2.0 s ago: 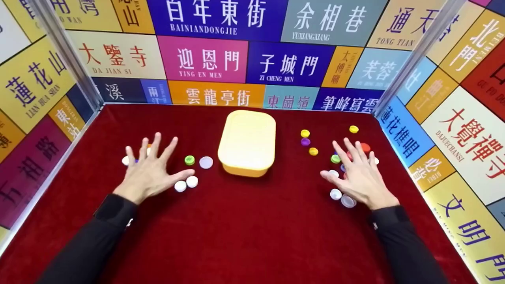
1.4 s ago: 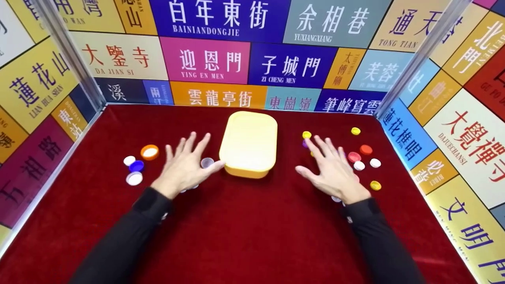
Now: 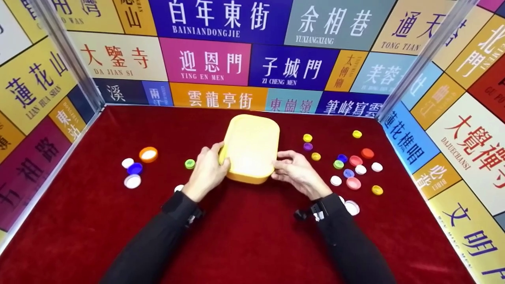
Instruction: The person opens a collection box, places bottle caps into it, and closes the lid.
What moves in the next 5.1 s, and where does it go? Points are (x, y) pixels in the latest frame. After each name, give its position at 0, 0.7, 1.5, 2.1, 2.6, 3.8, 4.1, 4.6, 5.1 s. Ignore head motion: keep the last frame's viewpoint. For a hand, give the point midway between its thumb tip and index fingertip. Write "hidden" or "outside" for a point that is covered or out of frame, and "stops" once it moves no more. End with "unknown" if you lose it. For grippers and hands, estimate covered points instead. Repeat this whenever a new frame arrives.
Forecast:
yellow plastic box: (247, 178) (247, 186) (246, 196) (246, 204) (248, 207) (260, 207) stops
yellow plastic lid: (251, 146) (254, 152) (257, 161) (259, 168) (260, 170) (260, 179) stops
left hand: (230, 146) (230, 148) (230, 152) (233, 153) (227, 160) (229, 156) (229, 154) (224, 164) (225, 165)
right hand: (278, 156) (278, 169) (294, 154) (298, 146) (301, 150) (305, 177) (307, 181) (290, 179) (278, 203)

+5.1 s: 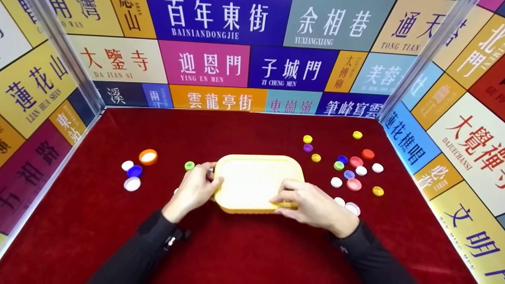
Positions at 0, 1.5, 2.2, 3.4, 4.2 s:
yellow plastic box: (257, 211) (256, 206) (258, 191) (261, 186) (261, 186)
yellow plastic lid: (259, 181) (259, 174) (261, 158) (280, 116) (272, 134)
right hand: (278, 205) (281, 186) (296, 168) (299, 123) (293, 143)

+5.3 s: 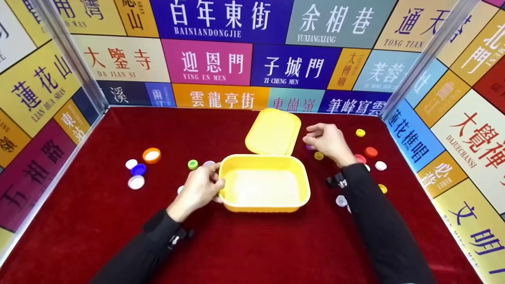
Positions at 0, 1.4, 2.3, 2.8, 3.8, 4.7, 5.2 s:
small white bottle cap: hidden (339, 180) (308, 169) (282, 188) (282, 193) stops
right hand: (309, 132) (338, 177) (308, 166) (281, 186) (290, 175) (346, 191) (352, 203)

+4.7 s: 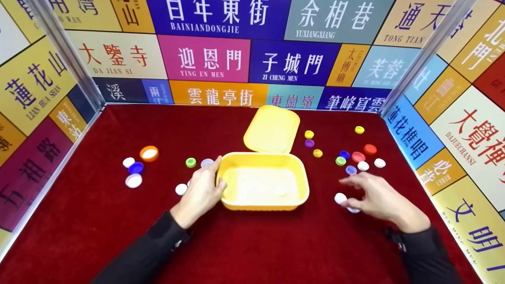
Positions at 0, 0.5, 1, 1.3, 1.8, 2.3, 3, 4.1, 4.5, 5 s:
wide translucent white bottle cap: (353, 207) (353, 203) (355, 198) (349, 188) (310, 173) (274, 186) (270, 191) stops
right hand: (345, 189) (351, 201) (353, 195) (347, 186) (308, 170) (274, 186) (276, 181) (320, 168) (334, 186) (338, 192)

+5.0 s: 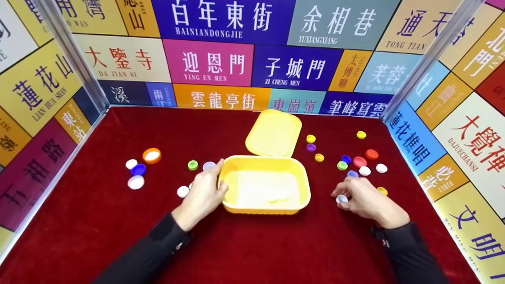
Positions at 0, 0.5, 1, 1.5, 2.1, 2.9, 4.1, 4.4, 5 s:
small white bottle cap: (342, 200) (342, 195) (333, 181) (299, 175) (282, 179) (280, 182) stops
right hand: (339, 197) (339, 193) (328, 179) (296, 173) (282, 178) (283, 172) (306, 137) (313, 129) (309, 129)

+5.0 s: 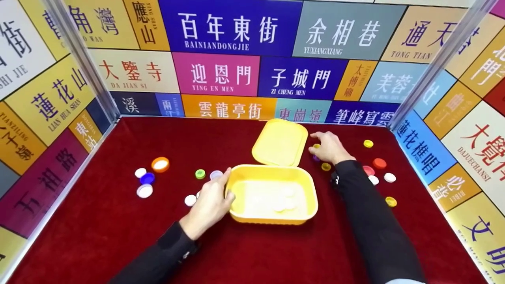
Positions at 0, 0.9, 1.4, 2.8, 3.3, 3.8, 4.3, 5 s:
yellow bottle cap: (317, 147) (318, 145) (316, 140) (292, 178) (278, 190) stops
right hand: (315, 139) (317, 143) (315, 136) (289, 176) (281, 187) (282, 184) (285, 177) (297, 163)

